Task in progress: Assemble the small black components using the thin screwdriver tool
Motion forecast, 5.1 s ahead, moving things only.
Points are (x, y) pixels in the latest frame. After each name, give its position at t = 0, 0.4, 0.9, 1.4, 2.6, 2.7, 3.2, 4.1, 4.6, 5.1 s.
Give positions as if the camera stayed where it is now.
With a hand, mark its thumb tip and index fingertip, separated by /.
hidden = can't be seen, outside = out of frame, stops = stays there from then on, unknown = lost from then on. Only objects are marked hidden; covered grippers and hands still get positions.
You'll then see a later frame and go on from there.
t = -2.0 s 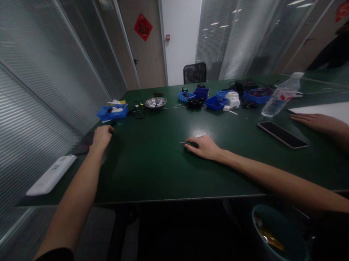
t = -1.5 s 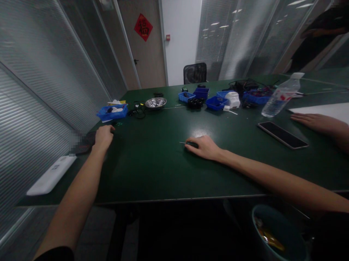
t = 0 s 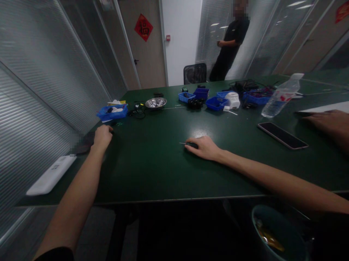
thin black-handled screwdriver: (191, 145) (191, 145) (191, 145) (191, 145) (190, 150) (190, 150) (190, 151) (188, 152) (186, 152) (189, 147)
small black plastic component: (111, 130) (111, 131) (110, 132) (134, 133) (171, 151) stops
left hand: (109, 135)/(113, 131) (110, 134)/(113, 130) (112, 134)/(111, 133) (138, 134)/(137, 133) (176, 156)/(175, 154) (176, 156)/(175, 154) (176, 156)/(175, 154) (177, 156)/(176, 154) (179, 157)/(178, 154) (177, 156)/(179, 145)
right hand: (186, 147)/(186, 143) (186, 147)/(185, 144) (187, 147)/(186, 144) (186, 147)/(185, 144) (187, 154)/(184, 152) (186, 154)/(184, 152) (186, 155)/(183, 153) (185, 156)/(181, 153) (184, 157)/(180, 154) (185, 149)/(183, 146)

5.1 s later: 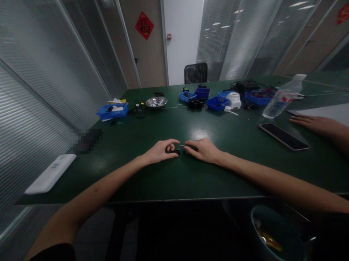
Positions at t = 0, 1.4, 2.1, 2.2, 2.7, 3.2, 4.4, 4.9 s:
small black plastic component: (173, 151) (131, 130) (104, 132) (104, 132) (106, 132) stops
left hand: (178, 156)/(180, 145) (134, 132)/(136, 129) (106, 133)/(106, 130) (106, 133)/(106, 130) (107, 132)/(107, 130) (107, 132)/(108, 130) stops

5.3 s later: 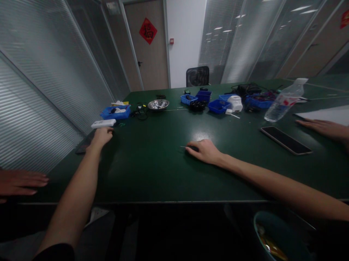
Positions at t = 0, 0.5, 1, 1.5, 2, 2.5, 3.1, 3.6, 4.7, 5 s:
small black plastic component: (111, 131) (111, 131) (113, 151) (71, 170) (83, 164) (82, 167) (82, 165) (82, 165) (72, 171) (73, 171)
left hand: (111, 134)/(113, 130) (114, 133)/(115, 129) (116, 151)/(119, 149) (73, 170)/(76, 162) (79, 163)/(84, 160) (91, 163)/(89, 160) (84, 164)/(84, 157) (84, 163)/(83, 156) (74, 166)/(70, 168) (78, 165)/(74, 166)

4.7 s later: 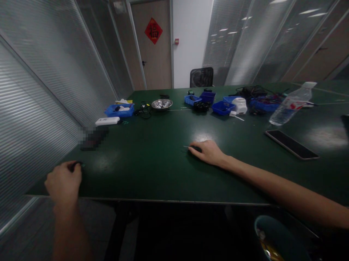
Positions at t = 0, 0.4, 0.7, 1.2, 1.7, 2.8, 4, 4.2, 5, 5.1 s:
left hand: (79, 161)/(74, 163) (83, 160)/(78, 161) (84, 160)/(78, 165) (82, 163)/(81, 163) (82, 159)/(83, 159) (70, 161)/(67, 159) (80, 160)/(76, 162) (80, 160)/(76, 162) (78, 161)/(73, 163) (78, 162)/(74, 164)

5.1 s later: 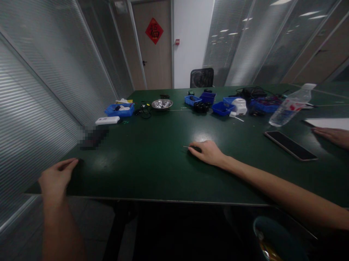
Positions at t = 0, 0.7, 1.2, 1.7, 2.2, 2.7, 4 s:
thin black-handled screwdriver: (195, 149) (195, 148) (195, 149) (195, 149) (194, 152) (193, 152) (191, 155)
small black plastic component: (76, 164) (76, 164) (118, 153) (175, 150) (175, 151) (174, 151) (176, 153)
left hand: (77, 161)/(73, 163) (77, 161)/(74, 163) (118, 155)/(120, 154) (177, 153)/(179, 151) (178, 154)/(179, 151) (178, 154)/(180, 152) (182, 158)/(183, 156)
right hand: (190, 149)/(189, 148) (190, 150)/(189, 148) (190, 149)/(189, 148) (190, 150)/(189, 148) (189, 153)/(187, 151) (189, 155)/(185, 152) (189, 158)/(185, 155)

